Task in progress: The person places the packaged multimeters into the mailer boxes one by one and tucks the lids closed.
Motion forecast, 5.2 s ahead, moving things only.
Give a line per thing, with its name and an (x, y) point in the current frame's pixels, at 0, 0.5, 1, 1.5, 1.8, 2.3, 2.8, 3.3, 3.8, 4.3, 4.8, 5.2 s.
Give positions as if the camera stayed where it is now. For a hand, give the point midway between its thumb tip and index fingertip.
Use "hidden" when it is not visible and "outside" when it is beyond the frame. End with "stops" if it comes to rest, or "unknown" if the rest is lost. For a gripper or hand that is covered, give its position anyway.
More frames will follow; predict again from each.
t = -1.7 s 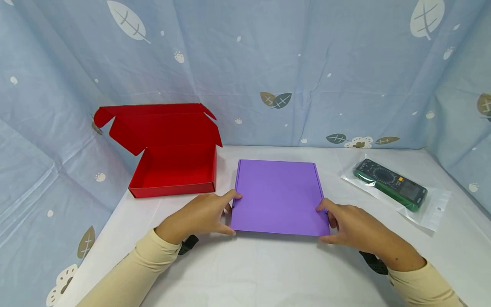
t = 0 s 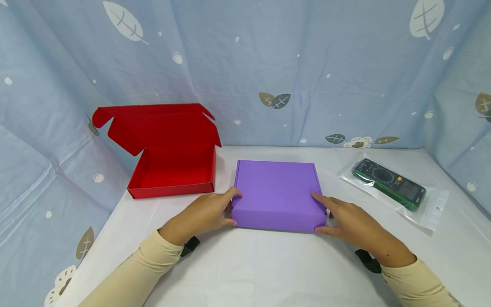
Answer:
purple mailer box: (278, 196) (278, 196) (278, 194) (277, 193) (278, 193) (277, 183) (276, 172) (277, 164) stops
left hand: (236, 213) (238, 210) (237, 209) (238, 207) (238, 207) (239, 196) (242, 183) (243, 174) stops
right hand: (314, 214) (315, 214) (315, 214) (315, 212) (316, 211) (313, 200) (311, 187) (309, 178) (308, 173) (311, 173) (350, 170) (373, 173)

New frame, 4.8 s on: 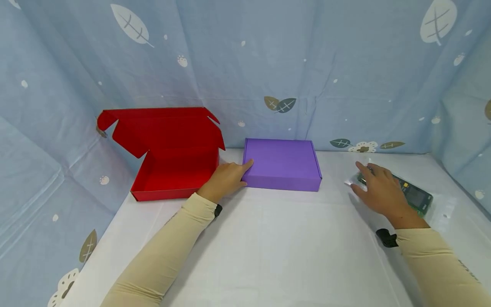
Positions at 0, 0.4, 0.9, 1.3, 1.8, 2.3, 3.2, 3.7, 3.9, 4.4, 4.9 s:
red mailer box: (174, 159) (174, 159) (174, 159) (174, 159) (174, 159) (174, 158) (176, 166) (181, 176) (183, 181) (190, 192) (197, 197)
green multimeter in plastic bag: (399, 190) (399, 190) (395, 190) (396, 191) (395, 194) (395, 197) (396, 202) (397, 205) (397, 205) (397, 209) (385, 217)
left hand: (248, 174) (247, 174) (247, 174) (248, 174) (197, 162) (147, 173) (145, 184) (149, 195) (151, 200) (155, 214) (160, 222)
right hand: (356, 175) (379, 178) (381, 182) (381, 183) (385, 188) (385, 192) (388, 196) (388, 200) (389, 199) (387, 203) (374, 210)

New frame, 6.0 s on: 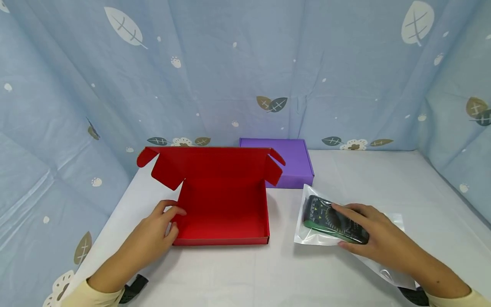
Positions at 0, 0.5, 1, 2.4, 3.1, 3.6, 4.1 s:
red mailer box: (220, 197) (238, 196) (249, 196) (276, 195) stops
green multimeter in plastic bag: (350, 228) (343, 229) (338, 230) (304, 226) (285, 223) (281, 212) (281, 206)
left hand: (176, 222) (193, 221) (207, 220) (232, 225) (229, 218) stops
right hand: (336, 229) (328, 233) (324, 233) (292, 231) (273, 230) (271, 218) (269, 213)

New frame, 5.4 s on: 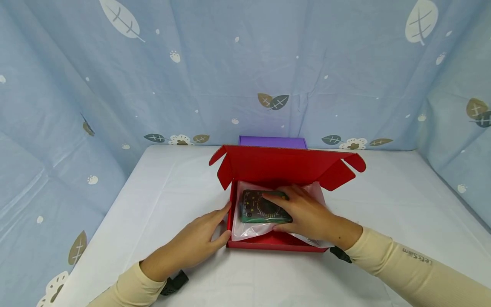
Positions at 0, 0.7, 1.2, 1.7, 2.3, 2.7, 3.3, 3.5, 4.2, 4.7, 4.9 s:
left hand: (228, 219) (228, 219) (228, 219) (230, 219) (230, 219) (230, 219) (230, 219) (230, 220) (230, 220) (228, 214) (218, 198)
right hand: (266, 215) (265, 218) (265, 220) (265, 218) (278, 209) (299, 204) (379, 178) (371, 167) (342, 171) (339, 176) (339, 176)

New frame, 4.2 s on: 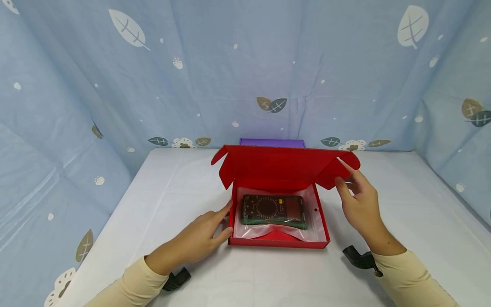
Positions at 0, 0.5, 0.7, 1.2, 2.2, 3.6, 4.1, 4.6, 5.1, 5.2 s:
left hand: (231, 218) (228, 213) (218, 197) (225, 181) (230, 183) (232, 191) (233, 190) unknown
right hand: (338, 170) (335, 175) (335, 175) (335, 174) (332, 174) (334, 175) (332, 176) stops

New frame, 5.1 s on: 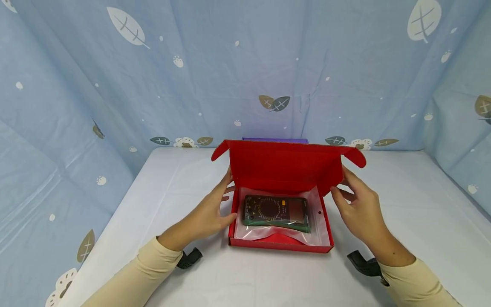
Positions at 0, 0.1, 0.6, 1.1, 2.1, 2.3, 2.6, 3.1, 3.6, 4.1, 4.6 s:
red mailer box: (280, 194) (280, 195) (280, 195) (279, 195) (278, 202) (278, 204) (278, 206) (278, 208) stops
left hand: (234, 191) (234, 191) (234, 191) (233, 191) (230, 190) (228, 188) (226, 188) (224, 189) (224, 191) (224, 194) (223, 195)
right hand: (333, 177) (333, 177) (334, 178) (333, 179) (330, 186) (330, 189) (330, 191) (330, 195) (329, 197) (329, 200) (328, 202)

